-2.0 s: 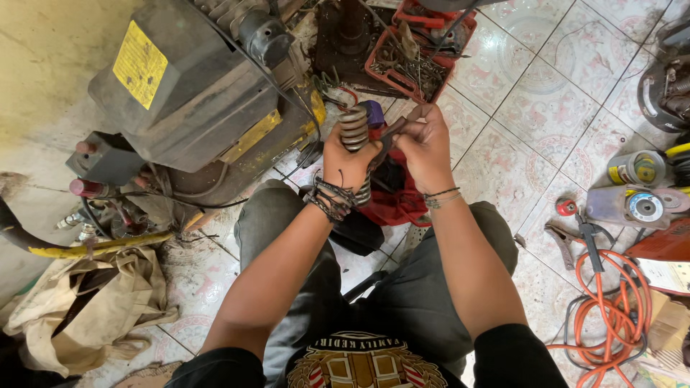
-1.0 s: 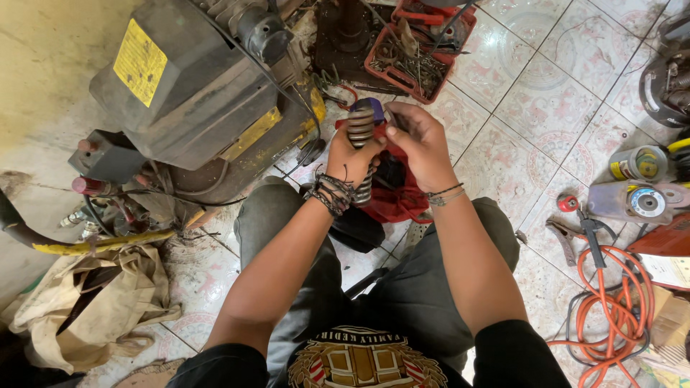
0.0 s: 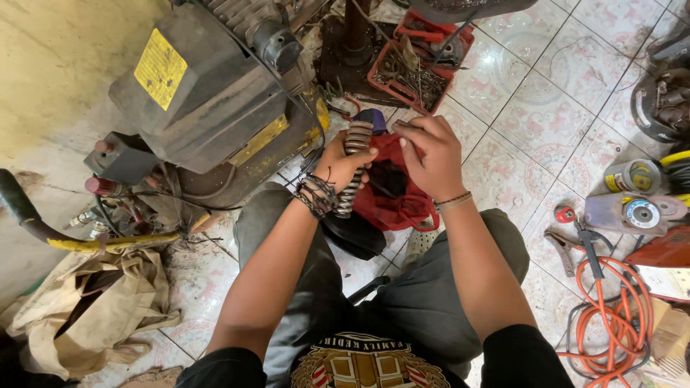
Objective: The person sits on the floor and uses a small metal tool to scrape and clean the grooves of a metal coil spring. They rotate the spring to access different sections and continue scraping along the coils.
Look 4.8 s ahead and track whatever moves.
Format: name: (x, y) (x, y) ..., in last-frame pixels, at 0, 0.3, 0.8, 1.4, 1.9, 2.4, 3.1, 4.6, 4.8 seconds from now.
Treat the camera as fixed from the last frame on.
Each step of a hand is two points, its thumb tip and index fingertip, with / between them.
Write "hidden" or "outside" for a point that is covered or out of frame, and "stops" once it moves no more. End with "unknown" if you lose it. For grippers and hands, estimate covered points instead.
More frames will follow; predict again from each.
metal coil spring: (353, 167) (361, 173) (365, 174) (362, 162) (363, 153) (368, 156) (371, 152) (379, 179) (378, 172)
small dark flat scraping tool: (408, 126) (405, 138) (396, 139) (388, 144) (379, 142) (397, 145) (397, 139) (403, 135) (406, 138)
left hand: (379, 149)/(366, 145) (388, 157)/(376, 151) (391, 158)/(380, 151) (378, 156)/(367, 147) (378, 151)/(361, 140) (382, 160)/(365, 140) (388, 152)/(368, 129) (388, 152)/(394, 145) (392, 153)/(390, 142)
right hand: (404, 136)/(394, 130) (392, 134)/(389, 130) (398, 135)/(392, 133) (387, 135)/(386, 136) (381, 144)/(380, 136) (386, 140)/(388, 135) (396, 138)/(398, 139) (409, 141)/(414, 136) (405, 140)/(412, 137)

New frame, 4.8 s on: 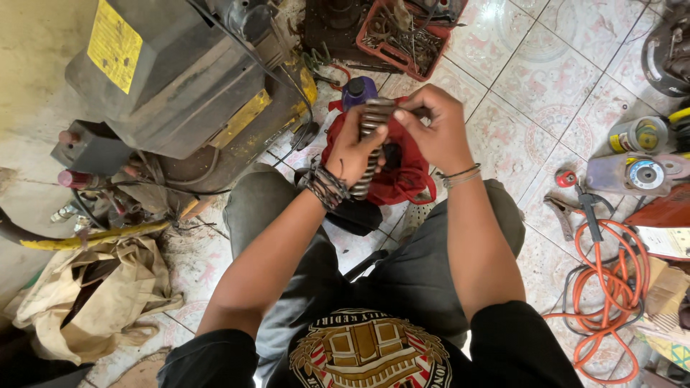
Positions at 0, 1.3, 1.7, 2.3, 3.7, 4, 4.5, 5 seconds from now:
metal coil spring: (369, 147) (366, 144) (364, 127) (363, 123) (364, 140) (359, 126) (365, 120) (364, 145)
left hand: (383, 125)/(381, 113) (379, 120)/(374, 116) (378, 123)/(359, 111) (382, 118)/(367, 107) (382, 113)/(365, 100) (379, 118)/(366, 109) (381, 120)/(362, 107) (391, 123)/(388, 121)
right hand: (396, 110)/(404, 106) (388, 103)/(394, 100) (379, 109)/(385, 106) (376, 104)/(384, 102) (388, 101)/(391, 102) stops

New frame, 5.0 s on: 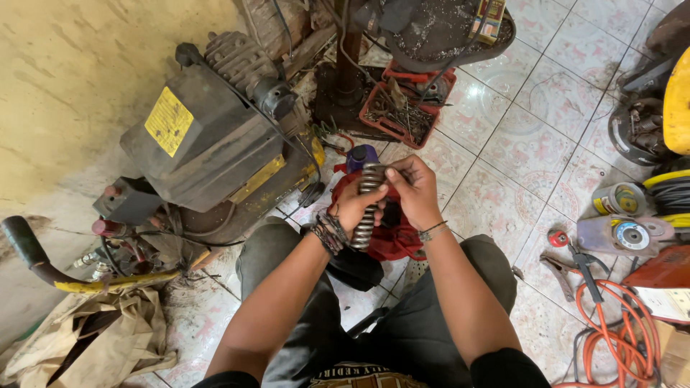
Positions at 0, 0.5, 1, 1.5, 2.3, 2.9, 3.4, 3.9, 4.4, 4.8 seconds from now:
metal coil spring: (367, 205) (370, 202) (369, 198) (367, 183) (362, 183) (360, 179) (361, 180) (349, 193) (361, 201) (363, 204)
small dark flat scraping tool: (395, 172) (398, 170) (399, 172) (397, 176) (382, 180) (391, 176) (394, 170) (410, 155) (397, 166) (398, 170)
left hand: (390, 187)/(387, 184) (386, 185)/(381, 180) (384, 192)/(376, 185) (377, 185)/(368, 174) (375, 186)/(359, 175) (374, 184)/(361, 172) (380, 178)/(366, 169) (367, 178)/(361, 172) (383, 185)/(368, 175) (385, 188)/(379, 184)
right hand: (389, 169)/(391, 167) (394, 168)/(396, 168) (392, 170)/(396, 169) (387, 173)/(390, 171) (372, 174)/(374, 176) (383, 172)/(386, 171) (392, 169)/(394, 167) (417, 158)/(419, 151) (391, 164)/(387, 162) (392, 171)/(389, 165)

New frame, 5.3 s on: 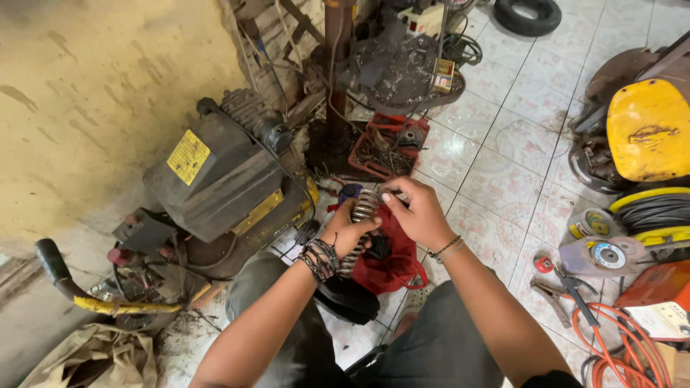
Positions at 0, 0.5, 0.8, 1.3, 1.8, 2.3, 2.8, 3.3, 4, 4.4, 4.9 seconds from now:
metal coil spring: (358, 228) (358, 199) (361, 199) (366, 188) (369, 189) (368, 181) (368, 188) (365, 192) (367, 187) (367, 190) (376, 188)
small dark flat scraping tool: (395, 195) (396, 165) (397, 170) (386, 176) (391, 175) (392, 173) (392, 173) (402, 160) (396, 167) stops
left hand: (379, 217)/(370, 210) (384, 184)/(374, 183) (385, 188)/(376, 185) (383, 191)/(367, 179) (387, 193)/(370, 179) (386, 184)/(370, 170) (389, 193)/(370, 176) (388, 181)/(376, 171) (388, 192)/(365, 168) (385, 186)/(373, 172) (398, 196)/(376, 168)
right hand: (384, 195)/(381, 190) (386, 164)/(384, 156) (387, 170)/(386, 163) (382, 178)/(384, 171) (383, 179)/(385, 171) (389, 173)/(388, 169) (382, 173)/(382, 168) (395, 164)/(396, 158) (383, 174)/(393, 169) (385, 173)/(400, 170) (381, 174)/(400, 174)

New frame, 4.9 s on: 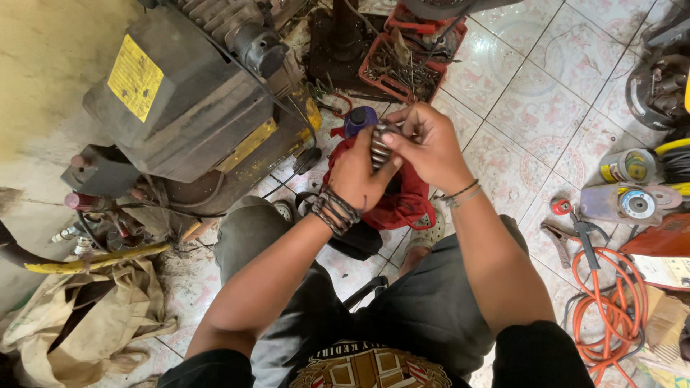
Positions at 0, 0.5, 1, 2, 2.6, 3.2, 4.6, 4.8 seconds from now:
metal coil spring: (378, 152) (372, 160) (376, 150) (367, 167) (365, 138) (362, 143) stops
small dark flat scraping tool: (401, 131) (396, 126) (394, 126) (430, 145) (425, 118) (403, 136) (413, 141) (406, 141)
left hand: (402, 160)/(379, 131) (395, 149)/(382, 137) (398, 159)/(375, 128) (380, 154)/(399, 135) (384, 141)/(384, 117) (382, 147)/(382, 133) stops
right hand: (384, 136)/(405, 137) (390, 131)/(413, 136) (386, 133)/(409, 140) (423, 126)/(439, 130) (423, 114)/(413, 111) (406, 133)/(402, 121) (400, 139)/(406, 131) (394, 137)/(406, 136)

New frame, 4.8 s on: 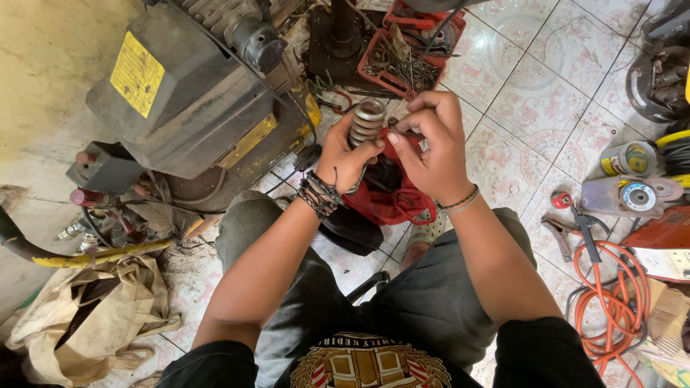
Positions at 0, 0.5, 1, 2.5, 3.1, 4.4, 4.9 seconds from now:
metal coil spring: (362, 138) (360, 151) (364, 163) (363, 162) (359, 158) (364, 134) (361, 134)
small dark flat scraping tool: (403, 131) (403, 126) (404, 122) (415, 119) (392, 128) (388, 122) (394, 121)
left hand: (382, 139)/(381, 126) (378, 136)/(379, 129) (386, 139)/(387, 137) (382, 137)/(383, 139) (382, 136)/(377, 134) (379, 143)/(363, 116) (377, 138)/(366, 119)
right hand: (392, 127)/(403, 127) (399, 124)/(394, 123) (404, 120)/(402, 118) (408, 116)/(411, 112) (381, 125)/(384, 120) (390, 117)/(387, 120) (391, 114)/(388, 114)

